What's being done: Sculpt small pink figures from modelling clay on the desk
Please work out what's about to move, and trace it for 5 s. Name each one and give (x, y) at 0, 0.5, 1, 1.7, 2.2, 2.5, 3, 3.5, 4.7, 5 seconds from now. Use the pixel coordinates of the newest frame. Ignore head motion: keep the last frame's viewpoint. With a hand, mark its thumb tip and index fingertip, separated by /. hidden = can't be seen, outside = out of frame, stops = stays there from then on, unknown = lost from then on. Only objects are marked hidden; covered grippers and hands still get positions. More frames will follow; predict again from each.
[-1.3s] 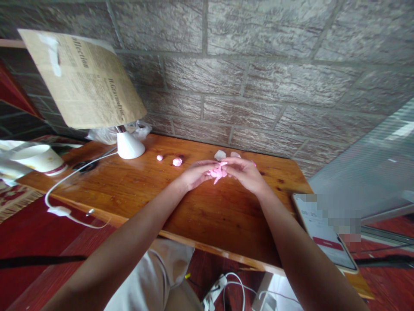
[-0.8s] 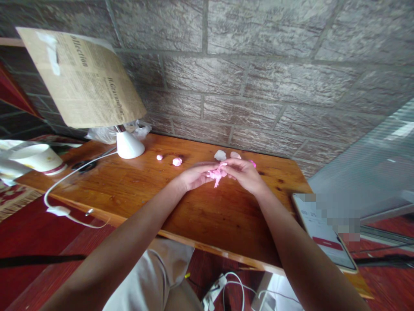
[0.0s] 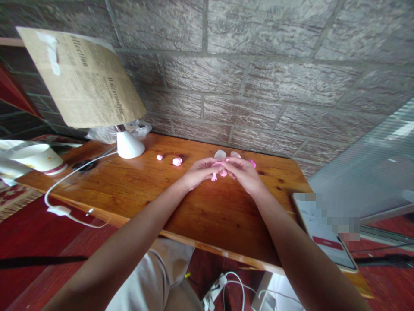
pink clay figure: (215, 173) (215, 174) (216, 169) (215, 164) (216, 167) (216, 167) hidden hidden hidden hidden
left hand: (224, 168)/(224, 165) (224, 167)/(224, 165) (221, 160)/(225, 165) (219, 164)/(217, 160) (218, 158)/(213, 149) (220, 162)/(217, 153) (222, 163)/(219, 159) (221, 167)/(221, 160) (219, 166)/(218, 160) (222, 168)/(219, 161)
right hand: (222, 162)/(220, 163) (226, 158)/(223, 165) (225, 160)/(224, 163) (229, 156)/(229, 157) (226, 158)/(224, 159) (226, 158)/(221, 159) (226, 158)/(221, 158) (223, 161)/(220, 161) stops

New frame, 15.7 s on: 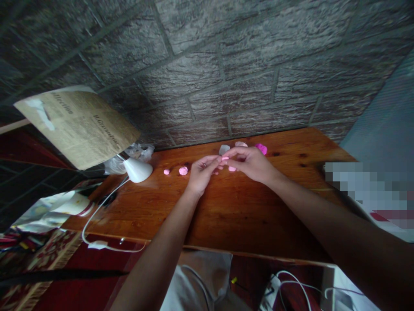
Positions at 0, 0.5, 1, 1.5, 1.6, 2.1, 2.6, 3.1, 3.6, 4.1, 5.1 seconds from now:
right hand: (222, 163)/(221, 160) (223, 159)/(222, 160) (225, 159)/(221, 148) (223, 160)/(221, 153) (223, 160)/(222, 153) (224, 158)/(222, 152) (224, 158)/(224, 153) (225, 158)/(223, 154) (223, 160)/(222, 159) (223, 160)/(222, 160) (226, 154)/(222, 150)

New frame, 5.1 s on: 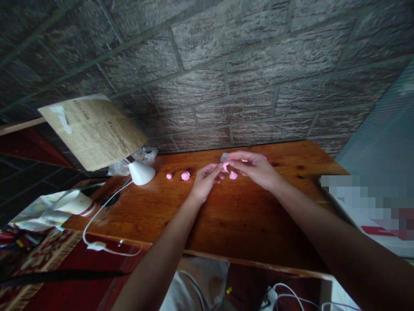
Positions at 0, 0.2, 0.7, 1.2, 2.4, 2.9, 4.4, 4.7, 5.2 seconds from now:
small strip of pink clay: (225, 166) (226, 168) (226, 168) (224, 165) (228, 169) (226, 167) (227, 168) (228, 169) (215, 162)
left hand: (225, 165)/(225, 170) (225, 166)/(226, 172) (227, 167)/(226, 173) (222, 164)/(223, 170) (227, 167)/(227, 172) (226, 167)/(226, 169) (230, 173)/(229, 170) (232, 174)/(230, 172) (218, 163)/(214, 161)
right hand: (228, 163)/(225, 158) (226, 167)/(224, 161) (226, 168)/(224, 163) (228, 169)/(224, 162) (229, 169)/(224, 172) (229, 163)/(226, 161) (228, 162)/(227, 163) (226, 167)/(224, 166) (228, 165)/(227, 167)

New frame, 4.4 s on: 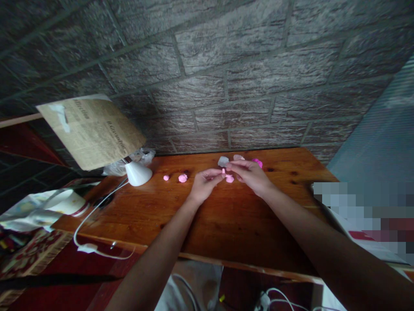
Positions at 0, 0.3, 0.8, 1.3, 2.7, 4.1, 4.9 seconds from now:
pink clay figure: hidden hidden (212, 177) hidden (217, 173) (220, 174) (221, 174)
small strip of pink clay: (224, 172) (225, 173) (213, 165) (221, 170) hidden hidden hidden
left hand: (227, 176)/(226, 174) (228, 178)/(227, 175) (215, 166)/(211, 165) (224, 173)/(219, 171) (220, 176)/(218, 169) (224, 177)/(223, 171) (224, 176)/(223, 170)

